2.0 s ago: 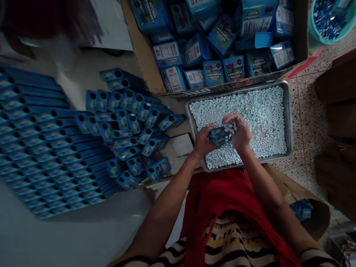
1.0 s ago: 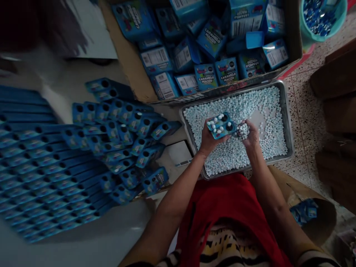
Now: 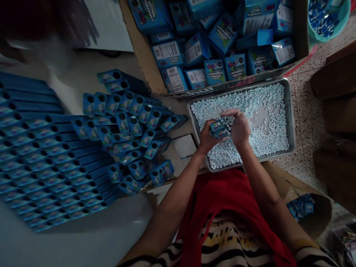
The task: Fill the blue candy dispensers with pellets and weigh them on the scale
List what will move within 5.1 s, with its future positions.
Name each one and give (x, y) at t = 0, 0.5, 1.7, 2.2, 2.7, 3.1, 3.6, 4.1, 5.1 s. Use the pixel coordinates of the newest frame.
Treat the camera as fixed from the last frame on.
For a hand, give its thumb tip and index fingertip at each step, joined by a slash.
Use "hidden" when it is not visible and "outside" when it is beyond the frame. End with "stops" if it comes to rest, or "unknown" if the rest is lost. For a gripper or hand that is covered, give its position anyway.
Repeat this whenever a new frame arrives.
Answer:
blue candy dispenser: (220, 131) (220, 133) (213, 119) (223, 137) (231, 135) (231, 132) (217, 139) (209, 148) (167, 171)
blue candy dispenser: (218, 124) (217, 125) (219, 128) (210, 119) (210, 119) (210, 119) (210, 119) (210, 119) (218, 126)
left hand: (227, 137)/(217, 122) (227, 140)/(215, 122) (219, 124)/(214, 111) (234, 140)/(230, 129) (233, 140)/(235, 131) (234, 135)/(230, 127) (223, 142)/(217, 135) (212, 150)/(205, 144) (223, 129)/(216, 121)
right hand: (241, 111)/(225, 117) (240, 113)/(247, 105) (243, 122)/(245, 125) (239, 143)/(232, 137) (239, 143)/(239, 133) (249, 132)/(251, 126) (242, 140)/(245, 139) (218, 145)/(218, 143) (218, 126)/(223, 125)

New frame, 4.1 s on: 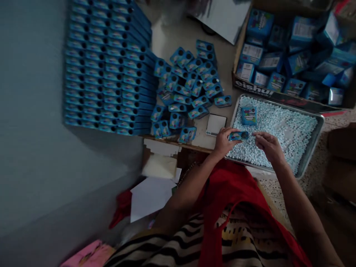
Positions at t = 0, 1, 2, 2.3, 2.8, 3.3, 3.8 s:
blue candy dispenser: (238, 136) (192, 137) stops
blue candy dispenser: (249, 116) (251, 125) (250, 130) (243, 125) (249, 130) (251, 129) (197, 150)
left hand: (240, 139)/(238, 131) (253, 129)/(251, 120) (250, 132)/(253, 126) (246, 129)/(247, 121) (248, 131)/(251, 126) (253, 135)/(255, 127) (198, 153)/(193, 147)
right hand: (255, 135)/(251, 135) (254, 124)/(257, 125) (281, 125)/(262, 123) (255, 137)/(261, 132) (257, 133)/(254, 123) (268, 142)/(267, 138) (228, 144)/(232, 140)

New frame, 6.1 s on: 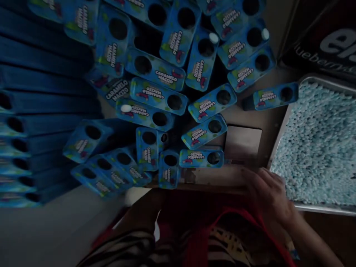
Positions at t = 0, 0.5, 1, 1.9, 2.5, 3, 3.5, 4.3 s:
blue candy dispenser: (201, 158) (201, 158) (201, 158) (302, 184) (278, 157) (255, 158) stops
right hand: (250, 177)/(243, 173) (225, 171)/(224, 154) (231, 170)/(234, 159) (295, 194)/(330, 176) (273, 168)/(293, 149) (249, 179)/(264, 150) unknown

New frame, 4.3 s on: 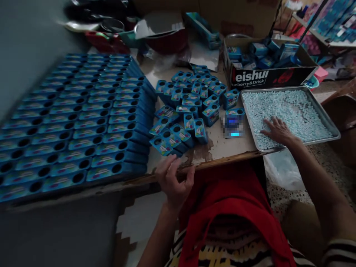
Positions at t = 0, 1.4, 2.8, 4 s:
left hand: (195, 164)/(181, 159) (231, 126)/(224, 113) (231, 120)/(225, 105) (236, 123)/(232, 110)
right hand: (262, 132)/(265, 121) (261, 120)/(260, 118) (252, 103)/(258, 106) (233, 107)/(240, 106)

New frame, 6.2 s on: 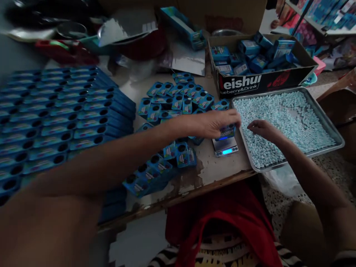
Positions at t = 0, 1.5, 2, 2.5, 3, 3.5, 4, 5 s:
blue candy dispenser: hidden (227, 132) (242, 113) (238, 120) (240, 111) (225, 121) (219, 130) (220, 136)
blue candy dispenser: (221, 106) (221, 106) (221, 106) (221, 106) (221, 106) (221, 106) (219, 107) (240, 116)
right hand: (248, 129)/(248, 129) (231, 125)/(230, 125) (254, 116)/(248, 120) (251, 117)/(245, 120) (255, 114)/(250, 120) (249, 124)/(248, 118) (225, 108)/(223, 106) (246, 116)/(247, 117)

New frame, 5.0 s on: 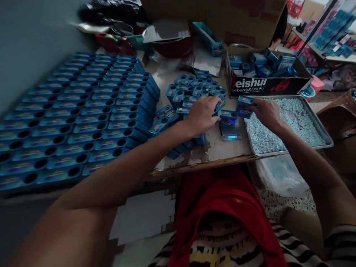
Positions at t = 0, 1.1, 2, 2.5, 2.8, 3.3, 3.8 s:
blue candy dispenser: (228, 119) (231, 132) (151, 37) (155, 66) (157, 78) stops
blue candy dispenser: (245, 106) (230, 119) stops
left hand: (218, 118)/(221, 105) (235, 138)/(231, 127) (161, 50)/(145, 25) unknown
right hand: (250, 107)/(250, 109) (251, 120)/(248, 115) (237, 108)/(238, 115) (240, 106)/(243, 111) (241, 112)/(243, 112) (249, 116)/(250, 115) (255, 132)/(253, 131)

